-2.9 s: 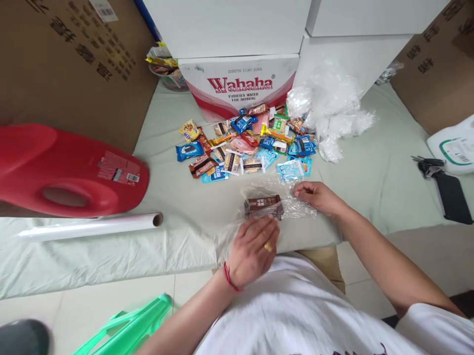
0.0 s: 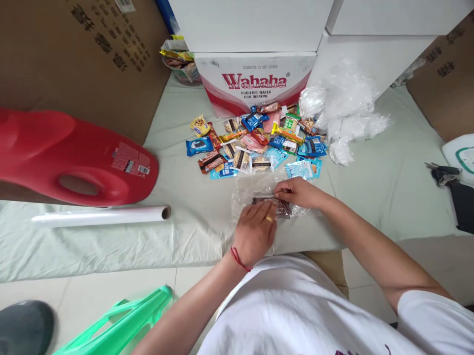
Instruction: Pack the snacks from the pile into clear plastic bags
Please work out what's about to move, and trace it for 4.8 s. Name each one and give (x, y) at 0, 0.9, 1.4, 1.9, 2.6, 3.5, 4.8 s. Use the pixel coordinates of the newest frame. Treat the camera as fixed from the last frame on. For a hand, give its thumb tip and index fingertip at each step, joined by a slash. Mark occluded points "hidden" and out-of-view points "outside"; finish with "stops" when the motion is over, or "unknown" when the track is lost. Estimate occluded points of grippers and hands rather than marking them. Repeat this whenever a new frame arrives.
brown snack packets: (273, 207) (275, 206) (268, 207) (267, 208) (271, 206) (271, 208) (271, 198)
clear plastic wrap: (267, 197) (272, 199) (268, 206) (273, 207) (287, 205) (284, 209) (271, 198)
left hand: (274, 223)/(284, 210) (272, 215)/(279, 204) (232, 206)/(234, 195) unknown
right hand: (275, 193)/(276, 198) (264, 179)/(266, 183) (270, 219)/(255, 219) (267, 230)/(263, 232) (266, 233)/(265, 236) (301, 204)/(305, 210) (297, 223)/(290, 224)

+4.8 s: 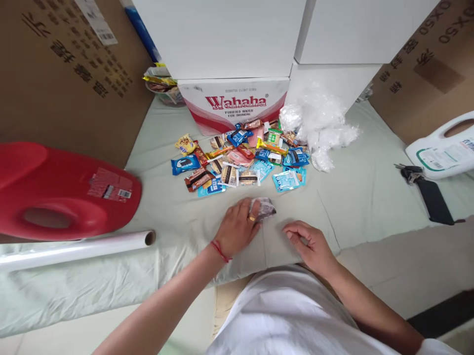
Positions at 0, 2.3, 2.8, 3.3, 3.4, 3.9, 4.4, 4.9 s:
clear plastic wrap: (322, 160) (322, 160) (319, 152) (334, 141) (311, 163) (298, 195) (303, 197) (322, 198)
right hand: (289, 232)/(282, 234) (383, 133)/(379, 139) (330, 142)/(322, 142) (350, 140)/(351, 148) (330, 164)/(330, 168) (311, 193)/(321, 198) (318, 198)/(329, 203) (341, 193)/(351, 199)

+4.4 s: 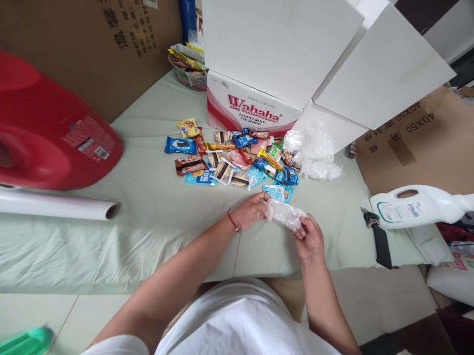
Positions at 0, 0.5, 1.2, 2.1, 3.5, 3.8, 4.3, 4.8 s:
clear plastic wrap: (286, 214) (303, 219) (319, 172) (281, 204) (281, 211) (286, 212) (281, 220) (274, 225)
small clear plastic scrap: hidden (273, 214) hidden (303, 187) stops
left hand: (272, 210)/(270, 202) (276, 213)/(272, 207) (273, 196)/(271, 201) (272, 195)/(262, 198) (268, 203)/(263, 201) (268, 199)/(262, 199) (272, 204)/(263, 209) (244, 198)/(238, 198)
right hand: (300, 218)/(307, 225) (319, 219)/(325, 227) (320, 177)/(321, 177) (294, 214)/(296, 220) (319, 209)/(300, 206) (303, 207)/(300, 208) (303, 212)/(298, 215) (308, 220)/(307, 222)

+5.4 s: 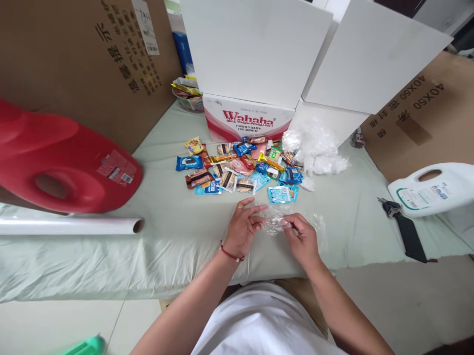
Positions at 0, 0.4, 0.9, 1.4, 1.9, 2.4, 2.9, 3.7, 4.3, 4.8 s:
clear plastic wrap: (280, 223) (285, 219) (288, 224) (278, 223) (279, 234) (275, 253) (258, 255) (262, 251) (241, 253) (242, 261)
left hand: (259, 206)/(253, 200) (277, 216)/(270, 225) (268, 218)/(269, 234) (277, 227)/(277, 232) (252, 237)/(247, 243) (225, 285)/(217, 294) unknown
right hand: (284, 221)/(279, 222) (280, 224)/(275, 228) (290, 220)/(287, 227) (293, 217)/(288, 222) (306, 212)/(303, 219) (279, 214)/(281, 218) (239, 210)/(239, 213) (246, 202)/(246, 202) (243, 212)/(249, 212) (249, 218)/(254, 221)

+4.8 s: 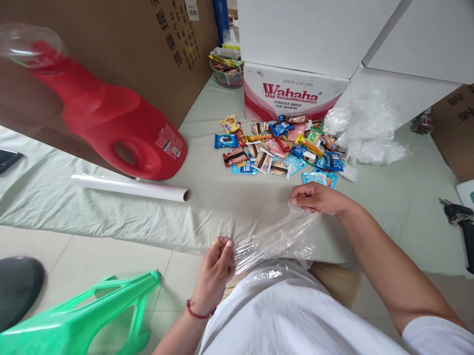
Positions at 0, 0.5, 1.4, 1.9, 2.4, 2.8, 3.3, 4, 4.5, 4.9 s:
clear plastic wrap: (278, 242) (265, 230) (270, 219) (281, 223) (285, 220) (282, 217) (285, 221) (276, 219) (282, 217) (281, 217)
left hand: (234, 239)/(230, 249) (225, 248)/(233, 242) (259, 209)/(258, 195) (258, 210)/(259, 200) (260, 207)/(259, 191) unknown
right hand: (286, 202)/(289, 205) (257, 187)/(262, 192) (294, 220)/(296, 221) (317, 204)/(320, 206) (311, 193)/(313, 185) (320, 234)/(322, 217) (317, 224)/(312, 210) (296, 206)/(287, 196) (255, 273)/(242, 251) (255, 271)/(243, 252)

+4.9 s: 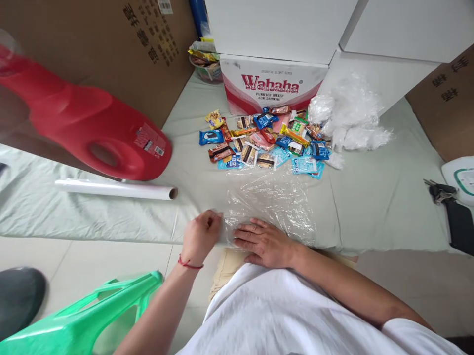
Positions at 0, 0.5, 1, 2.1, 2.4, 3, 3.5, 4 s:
clear plastic wrap: (270, 208) (288, 205) (284, 212) (283, 212) (277, 212) (280, 213) (273, 211) (275, 220)
dark blue snack packets: (319, 150) (319, 150) (323, 149) (297, 142) (289, 135) (296, 136) (290, 138) (273, 202)
left hand: (219, 214)/(217, 225) (267, 185)/(264, 174) (268, 181)/(267, 171) (268, 182)/(268, 170) (268, 182)/(269, 171) (268, 183)/(269, 171) (266, 180)/(268, 170) (263, 179)/(267, 169)
right hand: (244, 261)/(232, 244) (249, 266)/(241, 248) (321, 148)/(332, 146) (294, 136)/(300, 140) (281, 141)/(293, 135) (286, 138)/(296, 139) (285, 149)/(296, 138) (286, 206)/(268, 193)

